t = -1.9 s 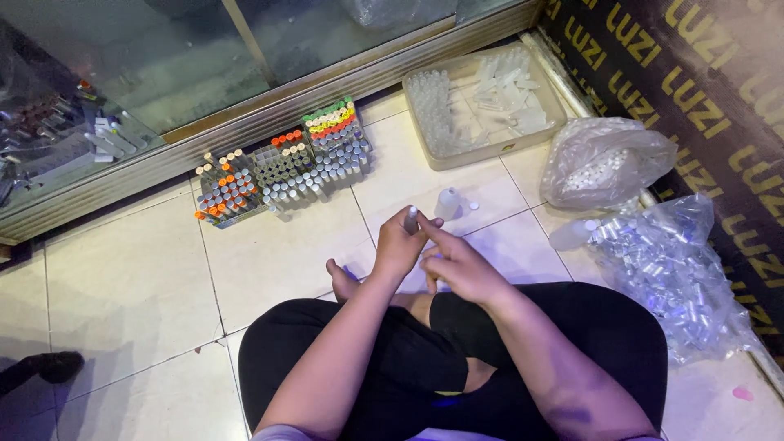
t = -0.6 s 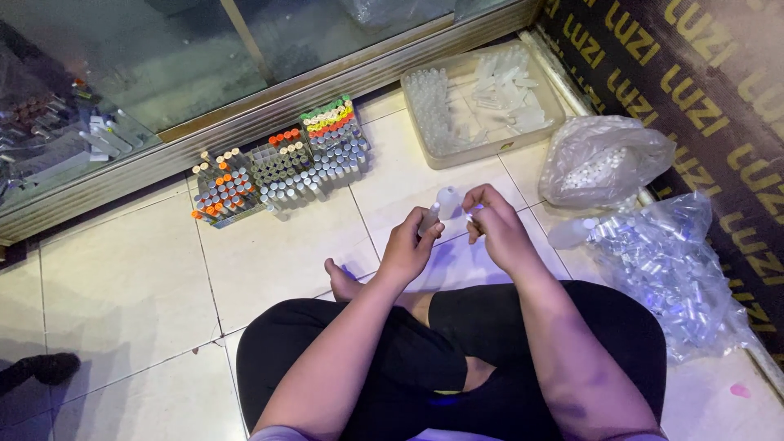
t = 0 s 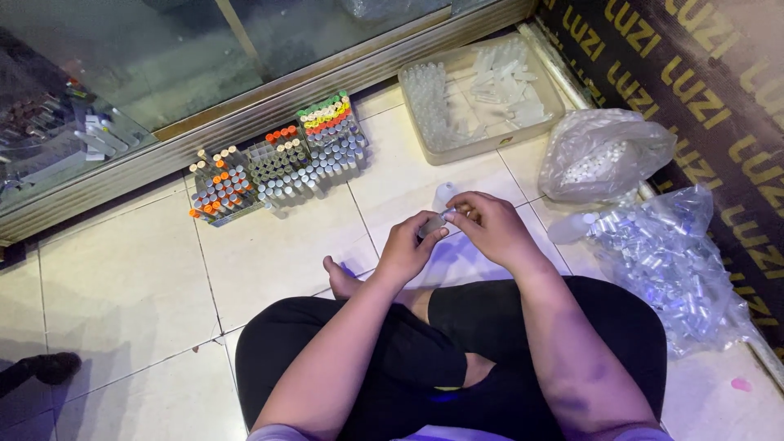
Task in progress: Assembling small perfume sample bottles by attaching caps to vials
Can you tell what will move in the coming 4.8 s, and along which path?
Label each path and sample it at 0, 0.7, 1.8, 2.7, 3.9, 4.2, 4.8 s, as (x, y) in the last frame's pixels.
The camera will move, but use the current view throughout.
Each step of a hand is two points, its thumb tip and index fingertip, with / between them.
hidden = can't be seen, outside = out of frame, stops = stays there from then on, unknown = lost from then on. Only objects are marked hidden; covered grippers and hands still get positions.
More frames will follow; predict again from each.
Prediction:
small clear glass vial: (432, 224) (432, 225) (432, 227) (420, 230) (391, 178) (387, 184) (385, 186)
silver vial cap: (448, 214) (450, 217) (450, 217) (439, 219) (389, 172) (386, 178) (383, 178)
left hand: (445, 231)/(443, 221) (445, 233)/(444, 223) (446, 233)/(444, 224) (435, 235)/(438, 220) (364, 234)/(366, 235) (378, 230)/(374, 233) (384, 233)/(379, 234)
right hand: (452, 217)/(450, 206) (459, 211)/(455, 206) (458, 209)/(459, 214) (434, 223)/(437, 214) (391, 181)/(390, 174) (389, 185)/(388, 179) (393, 195)/(399, 179)

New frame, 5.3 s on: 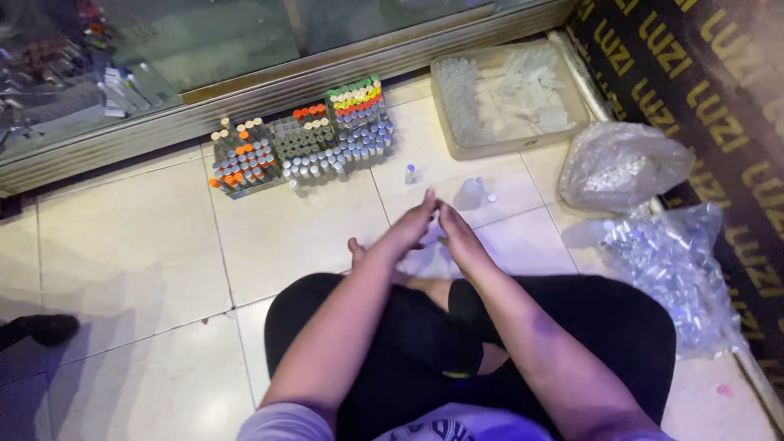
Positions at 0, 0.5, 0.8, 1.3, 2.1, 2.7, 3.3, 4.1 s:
small clear glass vial: hidden hidden hidden hidden hidden hidden (501, 128) (441, 185)
left hand: (433, 183)/(440, 204) (475, 249)/(472, 230) (496, 243)/(500, 229) (482, 228)/(471, 227) (443, 193)/(443, 197) (445, 189)/(446, 194) (453, 186)/(450, 175) (453, 194)/(453, 181)
right hand: (440, 197)/(438, 198) (499, 228)/(467, 214) (502, 239)/(467, 224) (516, 268)/(497, 273) (512, 120)/(513, 120) (504, 112)/(510, 109) (498, 136)/(508, 116) (513, 185)/(509, 169)

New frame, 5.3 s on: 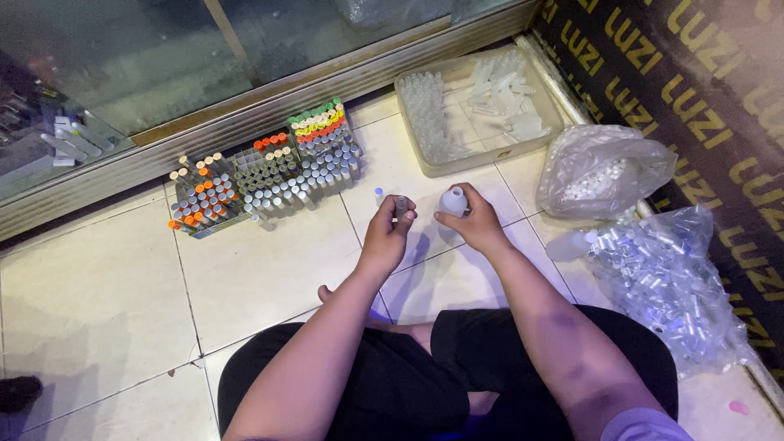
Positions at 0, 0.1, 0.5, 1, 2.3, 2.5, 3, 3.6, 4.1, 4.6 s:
left hand: (410, 212)/(413, 207) (412, 212)/(415, 204) (419, 212)/(422, 206) (427, 211)/(422, 219) (423, 212)/(418, 223) stops
right hand: (437, 217)/(448, 193) (438, 211)/(451, 187) (435, 212)/(450, 175) (435, 214)/(440, 180) stops

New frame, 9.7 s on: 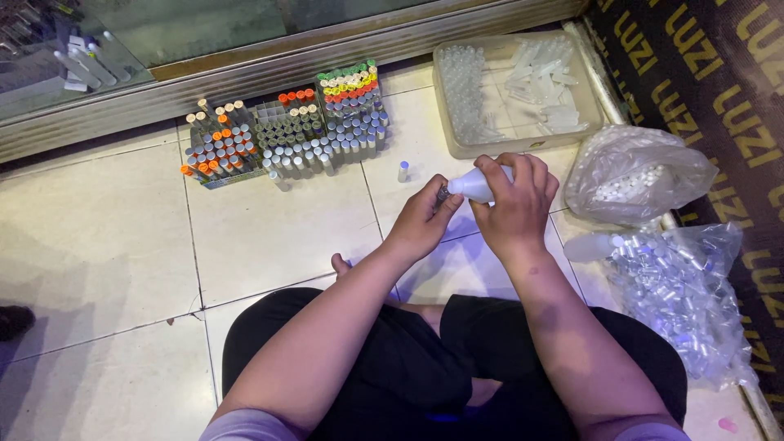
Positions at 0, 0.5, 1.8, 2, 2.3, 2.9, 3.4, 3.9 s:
small clear glass vial: (441, 195) (443, 193) (441, 191) (442, 192) (441, 193) (435, 191) (445, 212) (490, 239)
left hand: (460, 195)/(451, 204) (464, 196)/(453, 200) (457, 197)/(457, 197) (456, 197)/(456, 198) (457, 198)/(456, 200) (450, 196)/(448, 198) (459, 215)/(461, 213) (504, 249)/(508, 234)
right hand: (480, 193)/(480, 163) (462, 203)/(468, 168) (458, 204)/(474, 179) (458, 204)/(474, 178) (460, 205)/(476, 179) (509, 190)/(512, 198) (526, 307)/(520, 293) (576, 332)/(570, 326)

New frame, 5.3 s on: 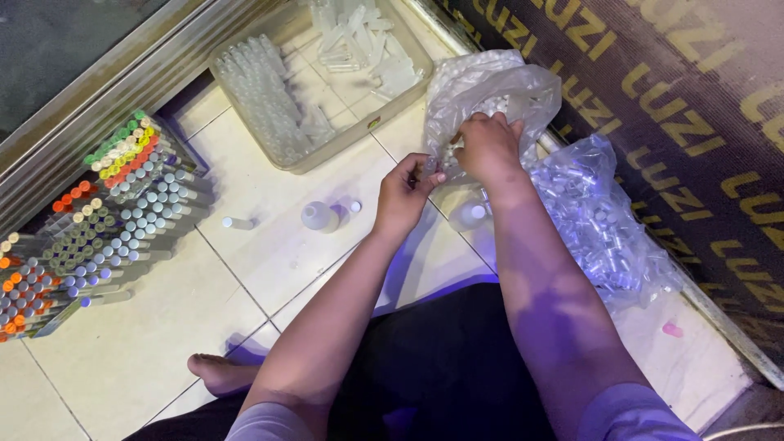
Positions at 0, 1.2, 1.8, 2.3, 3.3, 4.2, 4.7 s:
small clear glass vial: (425, 172) (365, 225) (277, 285) (285, 285) (295, 287) hidden hidden
small white vial plug: hidden hidden (245, 308) (264, 298) (275, 292) (286, 282) hidden
left hand: (444, 178)/(437, 165) (389, 232)/(383, 213) (299, 294)/(293, 273) (306, 289)/(302, 276) (305, 286)/(306, 288) (301, 283)/(307, 281) (298, 290)/(305, 284)
right hand: (460, 149)/(459, 143) (402, 187)/(399, 165) (251, 316)/(237, 299) (269, 301)/(252, 295) (281, 302)/(288, 291) (284, 290)/(294, 283) (280, 295)/(297, 288)

